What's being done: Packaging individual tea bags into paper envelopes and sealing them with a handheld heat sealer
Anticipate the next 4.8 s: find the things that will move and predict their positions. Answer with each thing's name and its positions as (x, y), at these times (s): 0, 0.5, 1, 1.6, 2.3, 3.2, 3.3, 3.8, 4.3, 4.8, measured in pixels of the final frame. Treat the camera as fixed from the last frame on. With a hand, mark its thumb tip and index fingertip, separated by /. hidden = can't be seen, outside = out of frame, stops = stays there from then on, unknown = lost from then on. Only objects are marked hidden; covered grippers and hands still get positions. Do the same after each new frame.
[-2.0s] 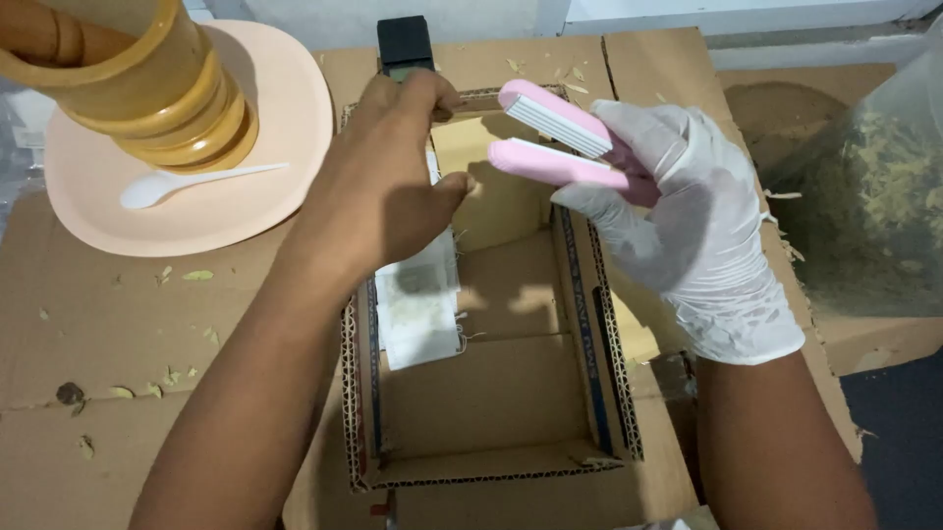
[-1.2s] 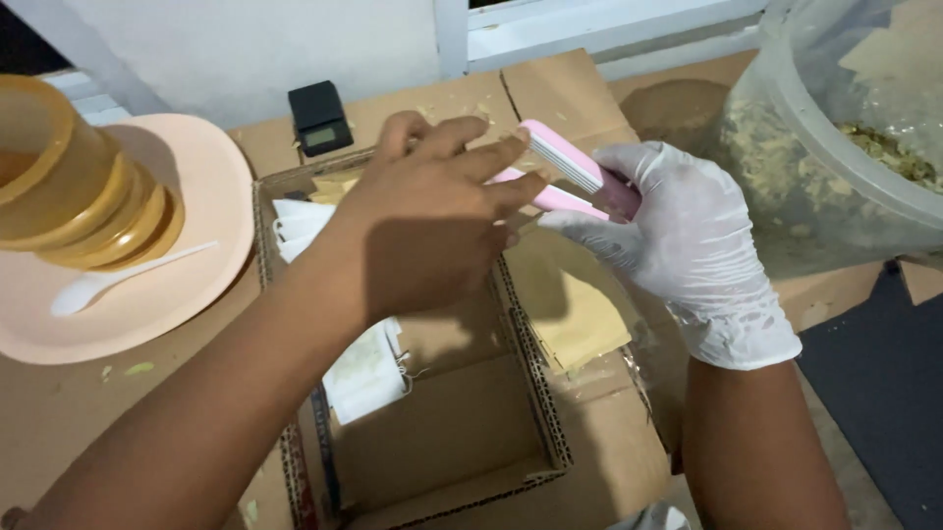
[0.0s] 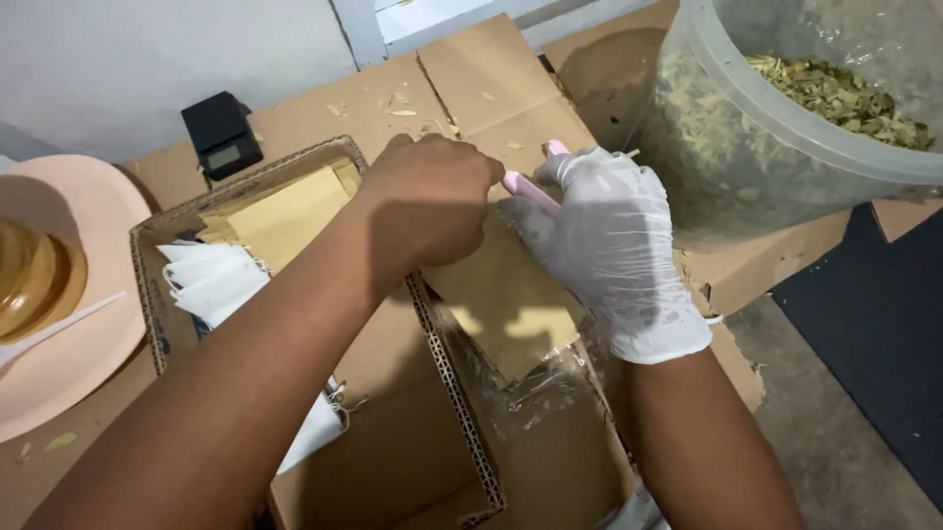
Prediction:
pink handheld heat sealer: (542, 194) (512, 265) stops
tan paper envelope: (292, 224) (292, 224) (292, 224) (292, 224) (263, 267) (272, 259) (275, 258) (295, 251) (299, 255) (300, 260)
left hand: (467, 212)/(479, 208) (396, 205)/(411, 146) (215, 250)/(218, 200) (246, 242)/(234, 214) (282, 258)/(248, 208) (257, 244)/(254, 254) (258, 240)/(255, 254) (285, 254)/(283, 255) (306, 260)/(287, 292) (302, 261)/(310, 283)
right hand: (516, 207)/(540, 183) (469, 200)/(495, 178) (309, 257)/(317, 215) (313, 237)/(263, 189) (257, 199)/(239, 164) (211, 249)/(207, 192) (225, 248)/(215, 194) (265, 190)/(244, 152) (266, 187)/(238, 149) (254, 211)/(226, 149)

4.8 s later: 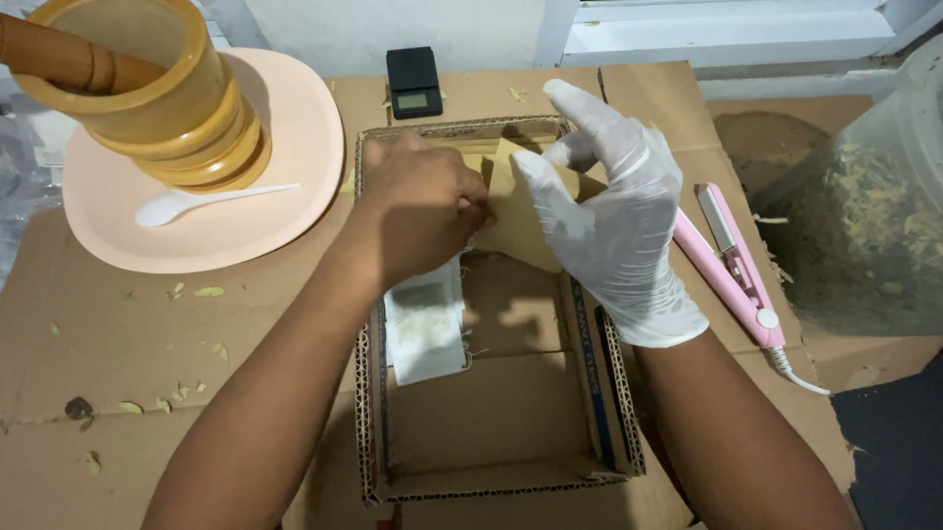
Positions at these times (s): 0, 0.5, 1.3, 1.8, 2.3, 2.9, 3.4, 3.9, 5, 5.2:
tan paper envelope: (519, 206) (504, 196) (500, 198) (502, 206) (511, 224) (502, 222) (505, 226) (495, 234) stops
left hand: (497, 209)/(487, 231) (461, 186)/(457, 202) (434, 181)/(440, 194) (446, 187)/(451, 200) (476, 223)/(468, 200) (487, 230)/(472, 198) (441, 215)/(457, 207) (472, 230)/(459, 183) (461, 224)/(472, 141) (464, 220)/(467, 148)
right hand: (527, 150)/(556, 92) (523, 154)/(541, 108) (516, 184)/(536, 105) (511, 216)/(505, 138) (517, 227)/(527, 192) (538, 228)/(518, 213) (549, 230)/(523, 209) (548, 176)/(519, 165) (522, 234)/(500, 221) (529, 256)/(512, 251)

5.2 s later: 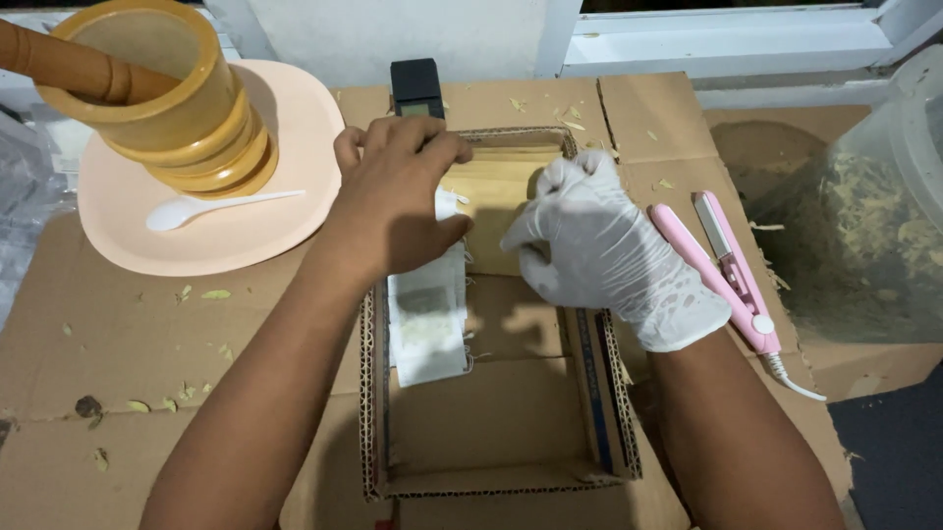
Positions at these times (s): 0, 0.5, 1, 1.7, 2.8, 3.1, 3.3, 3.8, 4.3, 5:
white tea bag: hidden hidden hidden (441, 215) (438, 222) (438, 224) (434, 220) (459, 205) (503, 227) (499, 242)
left hand: (466, 226)/(469, 157) (455, 238)/(461, 171) (470, 237)/(464, 172) (449, 238)/(459, 204) (353, 226)/(393, 224) (356, 225)/(400, 223) (361, 230)/(395, 223) (422, 176)/(458, 171) (480, 226)/(498, 178) (474, 218)/(487, 205)
right hand: (529, 261)/(513, 256) (531, 266)/(530, 259) (525, 251)/(528, 254) (514, 209)/(506, 205) (492, 248)/(488, 227) (492, 249)/(486, 227) (491, 249)/(486, 224) (492, 220)/(503, 123) (512, 204)/(518, 120) (527, 202)/(508, 142)

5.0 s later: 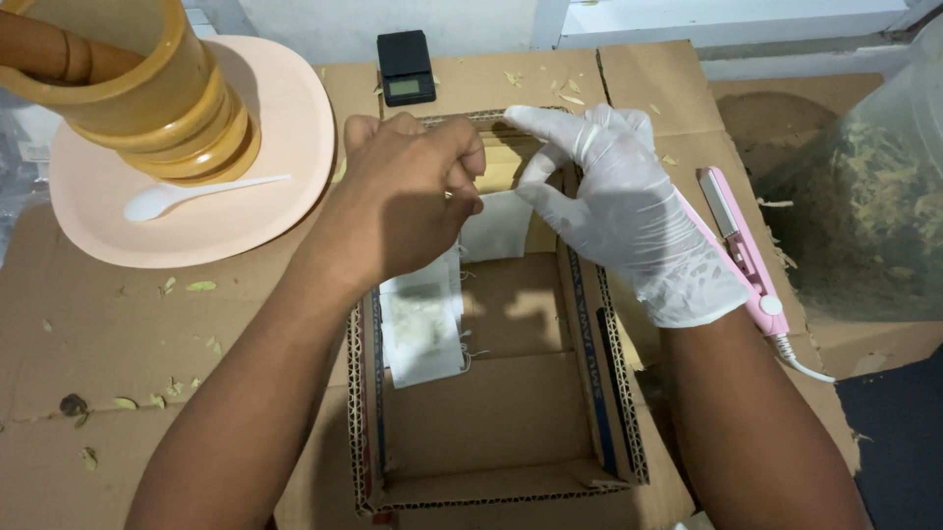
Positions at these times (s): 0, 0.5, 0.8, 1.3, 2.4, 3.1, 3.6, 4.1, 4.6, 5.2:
pink handheld heat sealer: (735, 253) (735, 253) (735, 253) (735, 253) (735, 253) (757, 243) (769, 237) (781, 237) (724, 125) (565, 146)
left hand: (467, 201)/(481, 187) (468, 216)/(469, 189) (484, 208)/(476, 182) (482, 205)/(476, 188) (492, 206)/(493, 181) (589, 194)/(577, 156) (777, 323)/(767, 258) (710, 236)/(724, 219) (627, 162)/(642, 143) (478, 220)/(463, 175)
right hand: (524, 182)/(503, 118) (506, 202)/(503, 180) (506, 197)/(504, 172) (499, 189)/(492, 176) (504, 178)/(502, 167) (593, 164)/(587, 129) (749, 263)/(753, 230) (736, 277)/(767, 221) (653, 183)/(706, 167) (561, 178)/(555, 107)

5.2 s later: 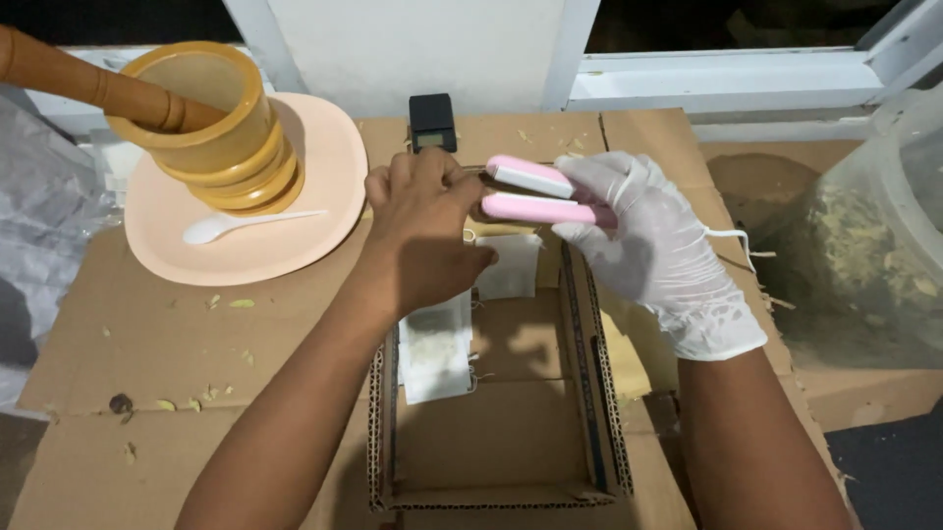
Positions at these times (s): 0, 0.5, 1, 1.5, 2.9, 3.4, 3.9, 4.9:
pink handheld heat sealer: (567, 199) (574, 215) (572, 215) (556, 220) (548, 222) (547, 220) (546, 219) (538, 222)
white tea bag: (508, 265) (503, 257) (505, 237) (507, 250) stops
left hand: (494, 257)/(482, 219) (471, 230)/(466, 232) (475, 247)/(470, 226) (482, 237)/(480, 235) (484, 238)/(473, 237) (486, 239)/(474, 237) (493, 247)/(487, 215) (505, 235)/(482, 225)
right hand: (566, 224)/(562, 166) (569, 239)/(562, 195) (565, 229)/(561, 194) (554, 240)/(545, 191) (547, 237)/(538, 200) (550, 236)/(536, 198) (545, 233)/(536, 197) (538, 231)/(535, 206)

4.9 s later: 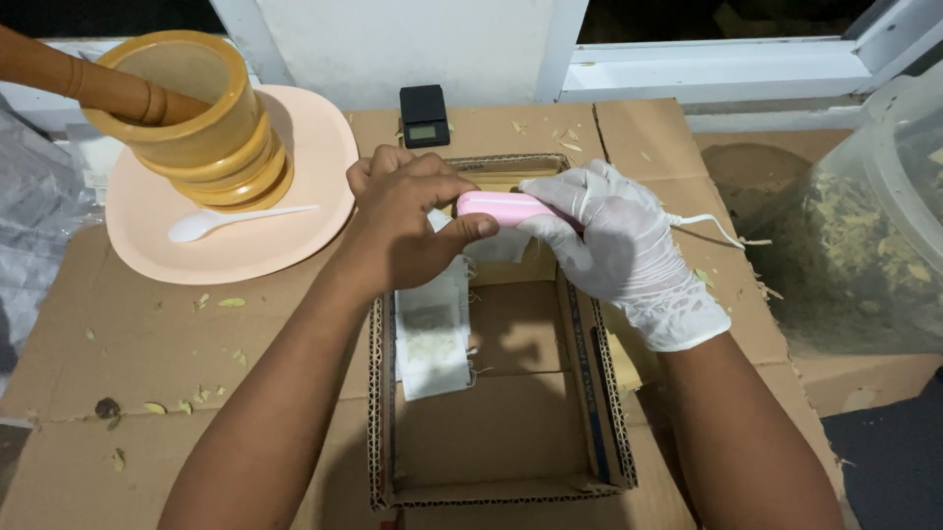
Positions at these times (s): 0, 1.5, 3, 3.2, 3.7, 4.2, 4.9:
left hand: (499, 225)/(475, 215) (499, 223)/(473, 230) (498, 223)/(465, 234) (498, 223)/(476, 224) (497, 223)/(467, 229) stops

